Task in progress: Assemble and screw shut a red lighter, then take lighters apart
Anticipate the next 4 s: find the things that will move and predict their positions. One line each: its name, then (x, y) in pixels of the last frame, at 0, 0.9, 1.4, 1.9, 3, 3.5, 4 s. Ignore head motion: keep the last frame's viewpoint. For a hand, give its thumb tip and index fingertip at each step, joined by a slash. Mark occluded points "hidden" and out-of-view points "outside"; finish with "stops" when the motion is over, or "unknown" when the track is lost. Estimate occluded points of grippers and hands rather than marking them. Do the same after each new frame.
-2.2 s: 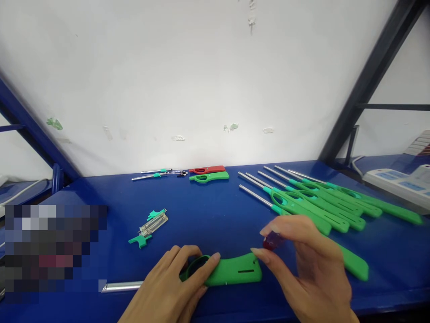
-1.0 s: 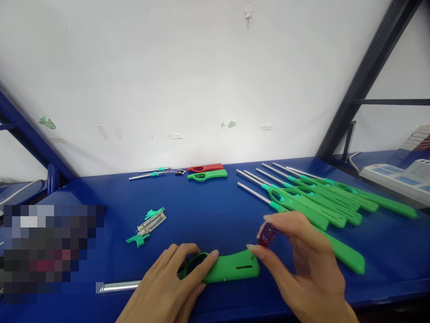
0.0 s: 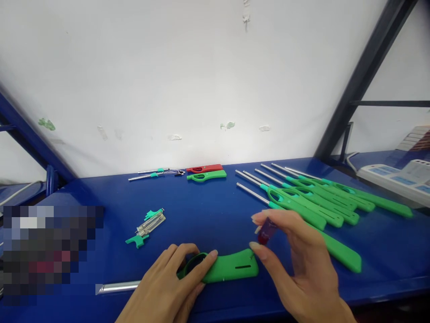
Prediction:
small purple-handled screwdriver: (263, 237) (262, 232) (262, 233) (265, 242) (286, 236) (264, 251) (230, 223)
green long-nozzle lighter: (209, 269) (209, 269) (209, 268) (210, 270) (211, 270) (213, 269) (218, 271)
right hand: (261, 245)/(270, 214) (265, 243)/(270, 213) (262, 241)/(267, 209) (261, 244)/(270, 219) (275, 239)/(261, 219) (251, 248)/(252, 258) (216, 228)/(217, 232)

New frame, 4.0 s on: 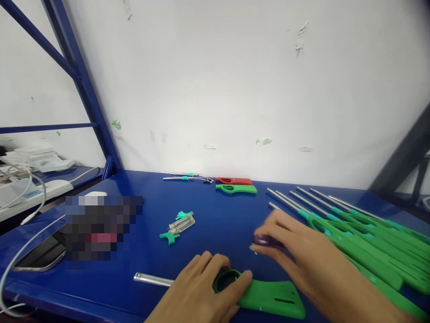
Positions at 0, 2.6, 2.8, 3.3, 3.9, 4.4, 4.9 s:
small purple-handled screwdriver: (270, 241) hidden hidden (259, 222) stops
green long-nozzle lighter: (247, 294) (264, 295) (263, 298) (261, 304) (267, 306) (261, 306) (260, 306)
green lighter casing half: hidden hidden hidden hidden hidden (278, 292) (317, 249)
tiny silver screw: (255, 253) (186, 245) stops
left hand: (220, 297)/(248, 274) (210, 288)/(214, 286) (209, 293)/(213, 292) (216, 289)/(223, 294) (218, 291)/(225, 293) (218, 293)/(223, 297) (215, 291)/(224, 293)

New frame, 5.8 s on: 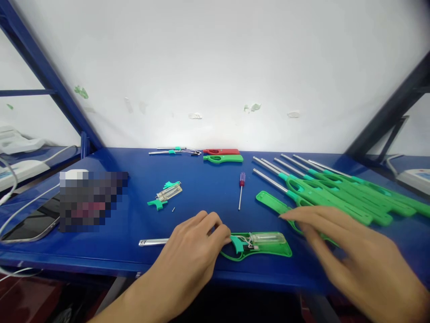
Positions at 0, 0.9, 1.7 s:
teal lighter trigger: (236, 244) (211, 215) (215, 213)
left hand: (218, 237)/(226, 247) (202, 214)/(206, 215) (228, 238)/(237, 240)
right hand: (300, 227)/(283, 217) (271, 241)/(258, 237) (273, 235)/(257, 232)

